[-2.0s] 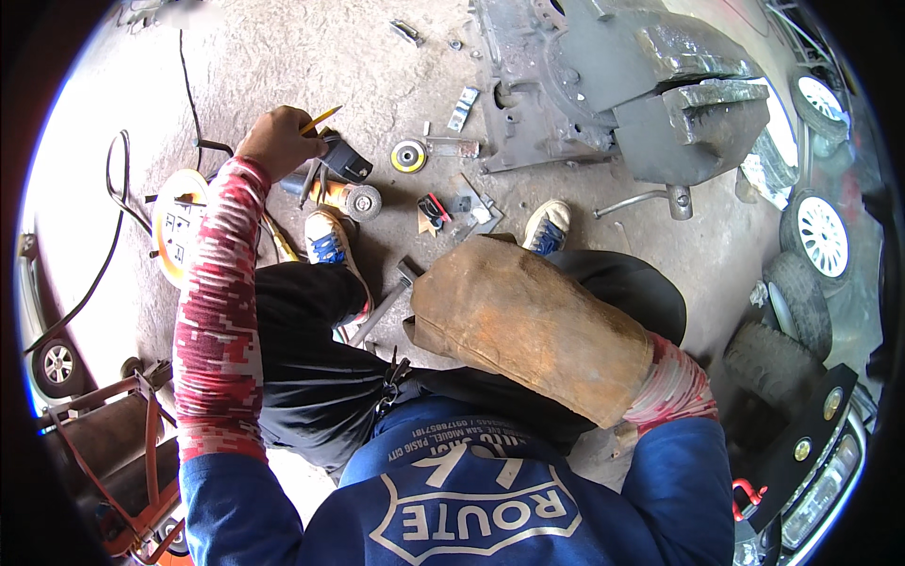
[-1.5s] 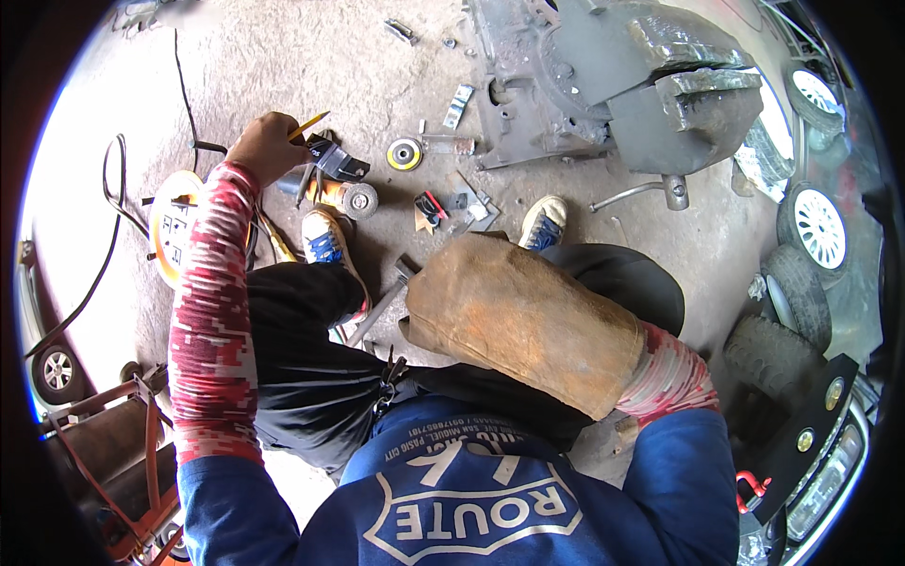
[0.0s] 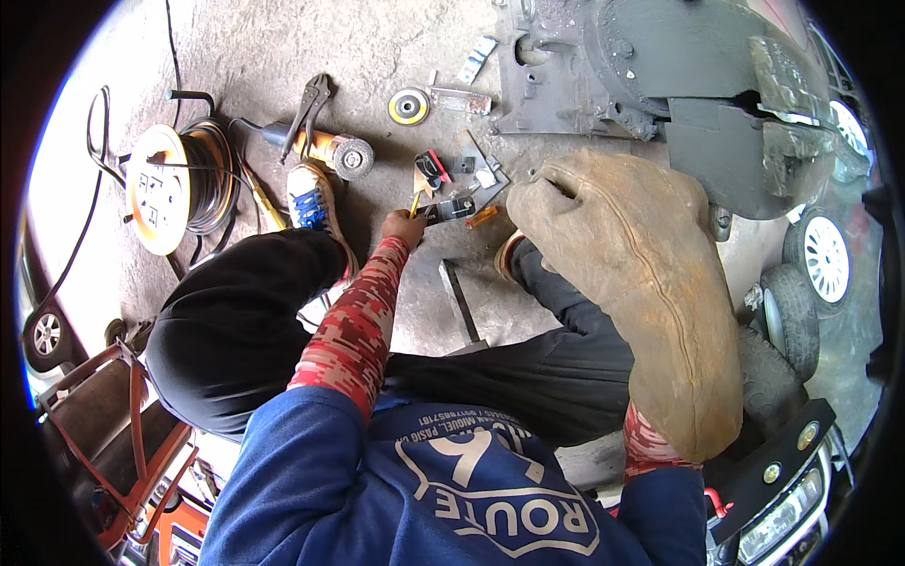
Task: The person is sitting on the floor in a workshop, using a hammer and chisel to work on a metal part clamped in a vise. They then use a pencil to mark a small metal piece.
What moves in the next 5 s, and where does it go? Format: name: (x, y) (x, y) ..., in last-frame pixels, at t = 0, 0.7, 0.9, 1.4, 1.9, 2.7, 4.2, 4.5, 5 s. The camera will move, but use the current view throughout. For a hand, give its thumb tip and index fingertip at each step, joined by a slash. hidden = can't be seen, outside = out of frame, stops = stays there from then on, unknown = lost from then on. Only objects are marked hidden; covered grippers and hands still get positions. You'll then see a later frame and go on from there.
yellow pencil: (414, 207) (414, 177) (412, 177) (384, 167) (301, 167) (328, 117) (446, 178) (440, 175) (462, 150)
printed cardboard template: (431, 170) (430, 164) (435, 165) (426, 183) (379, 236) (405, 137) (527, 110) (523, 103) (540, 101)
left hand: (424, 219)/(418, 225) (428, 181)/(416, 188) (432, 180)/(428, 186) (395, 147)/(400, 151) (356, 169)/(367, 167) (394, 129)/(396, 119) (449, 186)/(436, 183) (439, 178)/(439, 172) (482, 156)/(459, 168)
right hand: (571, 208)/(581, 220) (587, 224)/(594, 227) (589, 218)/(595, 219) (566, 153)/(575, 160) (448, 108)/(400, 70) (468, 100)/(426, 51) (558, 150)/(554, 107) (557, 151)/(549, 105) (567, 151)/(567, 109)

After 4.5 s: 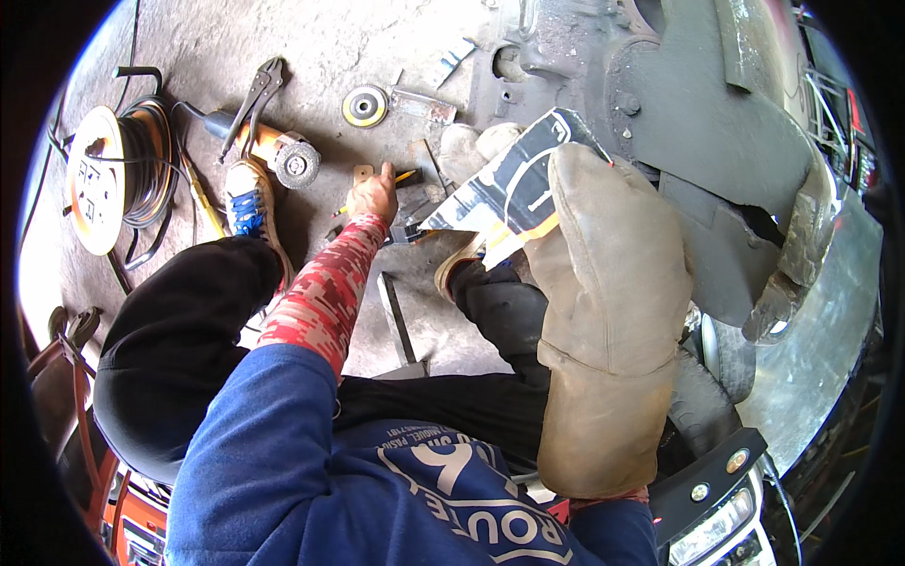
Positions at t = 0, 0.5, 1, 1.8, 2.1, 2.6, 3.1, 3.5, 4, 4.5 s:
yellow pencil: (389, 183) (416, 156) (412, 161) (138, 96) (123, 55) hidden hidden hidden hidden hidden
printed cardboard template: (512, 187) (527, 192) (511, 166) (382, 134) (307, 93) (317, 20) outside (349, 26) (329, 20) (291, 40)
flat rectangular steel plate: (407, 177) hidden hidden (201, 157) (173, 146) (159, 147) (173, 67) (182, 81) (183, 92) (154, 153)
left hand: (387, 187)/(388, 180) (436, 165)/(409, 174) (425, 172)/(405, 171) (196, 108)/(213, 137) (185, 58)/(226, 91) (191, 0)/(227, 53) outside outside outside/(247, 11) outside/(227, 48)
right hand: (531, 220)/(534, 167) (543, 226)/(554, 177) (540, 202)/(554, 165) (424, 71)/(424, 59) outside/(342, 2) outside outside outside outside outside

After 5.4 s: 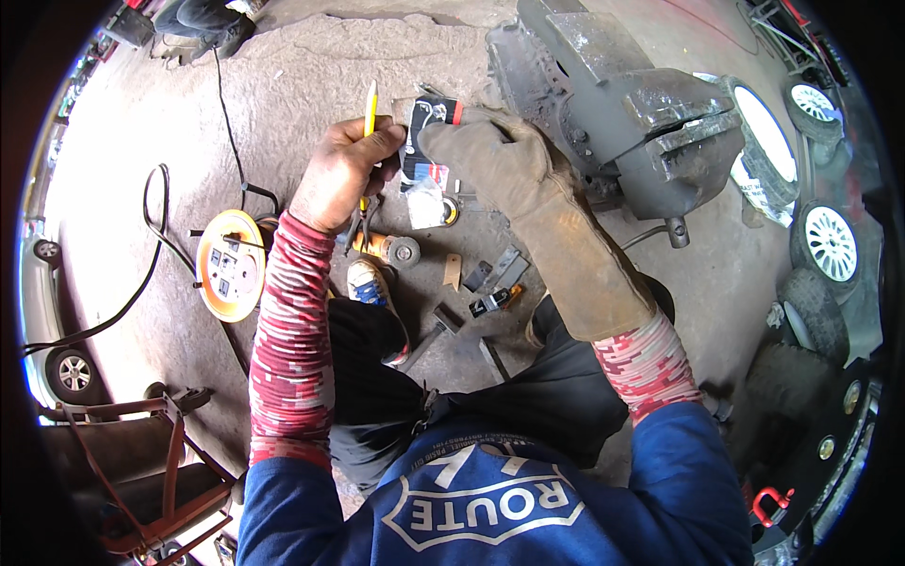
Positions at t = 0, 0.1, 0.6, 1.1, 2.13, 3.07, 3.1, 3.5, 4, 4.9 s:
yellow pencil: (369, 130) (375, 131) (375, 107) (433, 119) (372, 119) (379, 119) (378, 117) (364, 117) (357, 116) (353, 127)
printed cardboard template: (426, 141) (430, 140) (439, 124) (460, 130) (446, 140) (442, 133) (442, 130) (445, 121) (438, 130) (435, 133)
flat rectangular steel plate: (421, 184) (426, 190) (426, 196) (445, 205) (451, 196) (449, 198) stops
left hand: (402, 127)/(401, 154) (406, 131)/(405, 158) (421, 123)/(403, 97) (452, 125)/(440, 113) (409, 123)/(412, 134) (426, 131)/(421, 133) (427, 130)/(420, 131) (426, 123)/(419, 120) (419, 130)/(414, 133) (410, 132)/(414, 132)
right hand: (437, 132)/(428, 132) (429, 139)/(421, 140) (417, 130)/(405, 126) (455, 149)/(450, 143) (452, 152)/(447, 156) (437, 143)/(436, 140) (438, 145)/(439, 141) (452, 145)/(442, 151) (436, 153)/(458, 157) (430, 157)/(454, 160)

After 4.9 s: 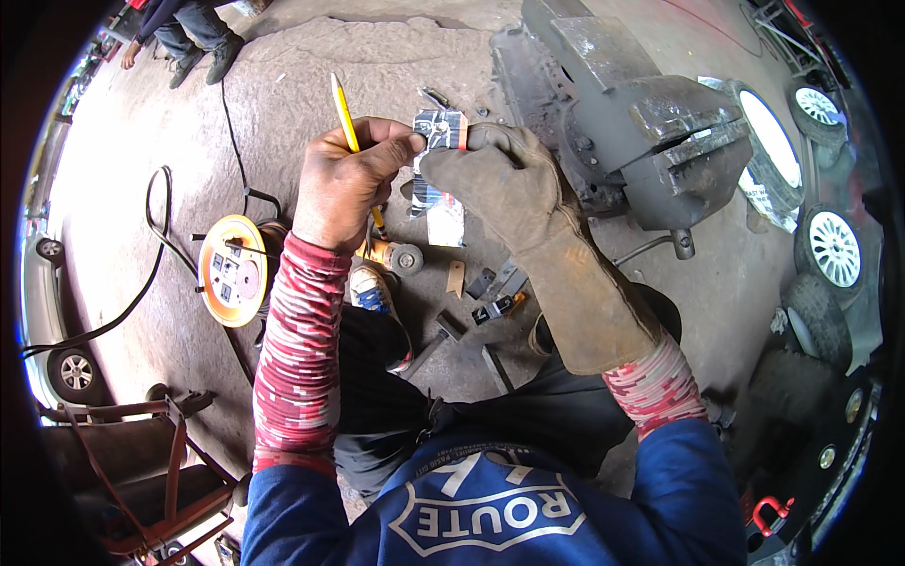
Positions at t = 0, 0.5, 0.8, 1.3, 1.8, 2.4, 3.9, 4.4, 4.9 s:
yellow pencil: (352, 139) (356, 141) (357, 139) (307, 85) (298, 134) (343, 157) (367, 184) (367, 184) (417, 168)
printed cardboard template: (437, 144) (436, 147) (436, 147) (450, 142) (446, 144) (457, 138) (449, 139) (450, 139) (471, 134)
left hand: (411, 144)/(415, 143) (414, 146)/(415, 140) (408, 144)/(414, 140) (328, 114)/(341, 79) (339, 99)/(399, 106) (426, 138)/(428, 129) (425, 141)/(425, 141) (423, 144)/(423, 140) (436, 148)/(433, 145)
right hand: (431, 169)/(456, 173) (438, 163)/(441, 175) (434, 164)/(450, 173) (457, 140)/(465, 151) (452, 139)/(450, 140) (462, 148)/(452, 149) (441, 160)/(440, 162) (452, 164)/(451, 162) (463, 153)/(464, 146)

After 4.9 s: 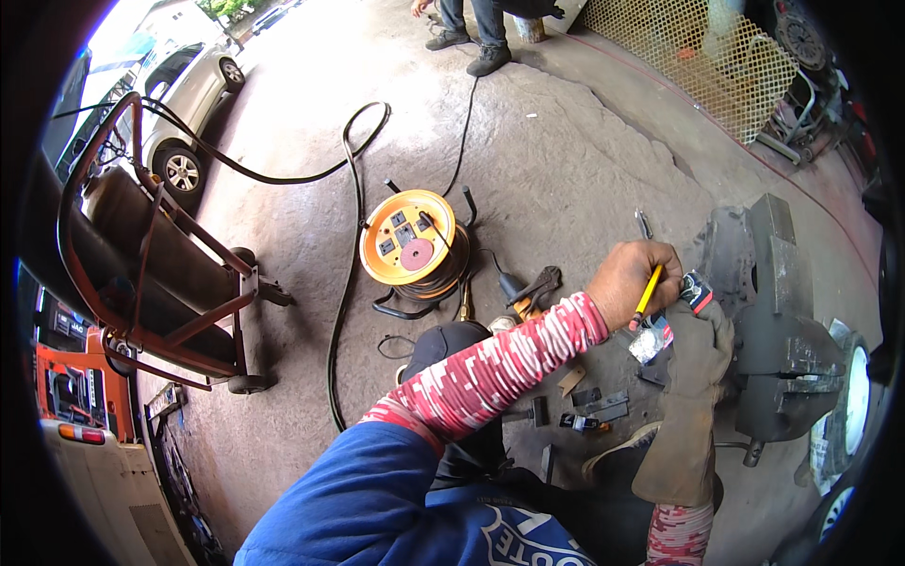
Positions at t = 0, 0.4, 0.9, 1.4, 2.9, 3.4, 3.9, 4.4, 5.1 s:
yellow pencil: (648, 293) (624, 286) (616, 272) (627, 280) (630, 271) (668, 295) (672, 284) (665, 283) (637, 274)
left hand: (668, 289)/(668, 285) (670, 284)/(672, 282) (673, 240)/(672, 244) (677, 289)/(684, 284) (683, 286)/(684, 282) (699, 298)/(695, 288) (696, 292)/(691, 283) (693, 290)/(687, 279) (679, 242)/(676, 244)
right hand: (681, 304)/(680, 298) (680, 309)/(679, 299) (681, 303)/(677, 301) (687, 305)/(681, 284) (692, 315)/(685, 293) (704, 309)/(701, 287) (701, 301)/(695, 282) (702, 298)/(696, 278) (699, 291)/(694, 290)

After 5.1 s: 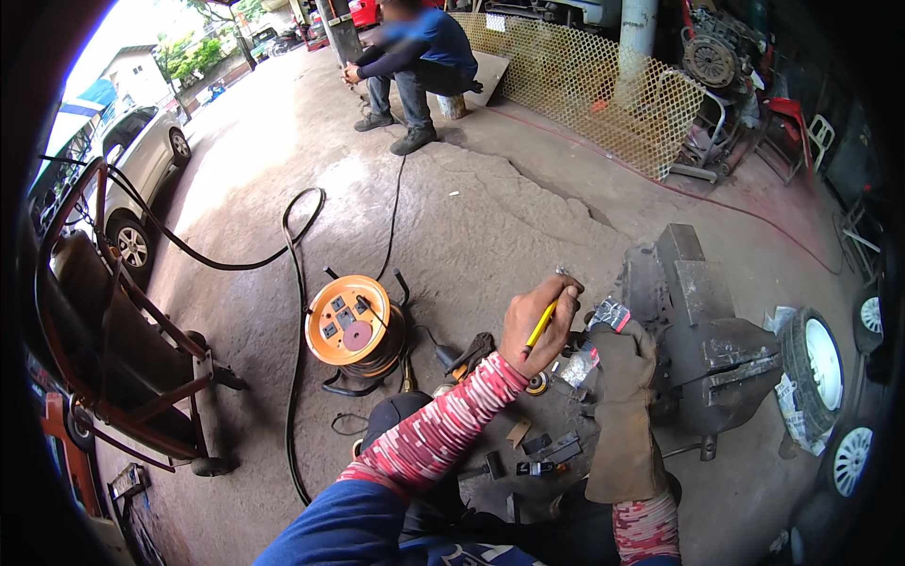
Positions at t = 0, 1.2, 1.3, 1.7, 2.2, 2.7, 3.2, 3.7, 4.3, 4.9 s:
yellow pencil: (542, 325) (538, 321) (539, 324) (524, 318) (439, 273) (339, 491) (297, 516) (446, 343) (499, 276) (536, 304)
printed cardboard template: (605, 320) (601, 320) (601, 319) (603, 317) (613, 306) (586, 322) (573, 325) (580, 337) (591, 313) (593, 313)
flat rectangular steel plate: (577, 369) (573, 366) (573, 364) (575, 361) (578, 356) (561, 358) (554, 365) (563, 383) (562, 360) (567, 359)
left hand: (574, 291)/(573, 293) (561, 291)/(561, 282) (564, 297)/(563, 291) (548, 284)/(547, 276) (522, 307)/(582, 292) outside (371, 530)/(476, 562) (207, 420)/(394, 549) (526, 258)/(535, 278) (568, 280)/(573, 289)
right hand: (604, 327)/(601, 327) (594, 326)/(592, 318) (597, 325)/(599, 316) (596, 327)/(601, 325) (610, 320)/(610, 318) (584, 325)/(587, 329) (566, 340)/(568, 342) (576, 349)/(585, 349) (590, 316)/(588, 307) (592, 323)/(589, 313)

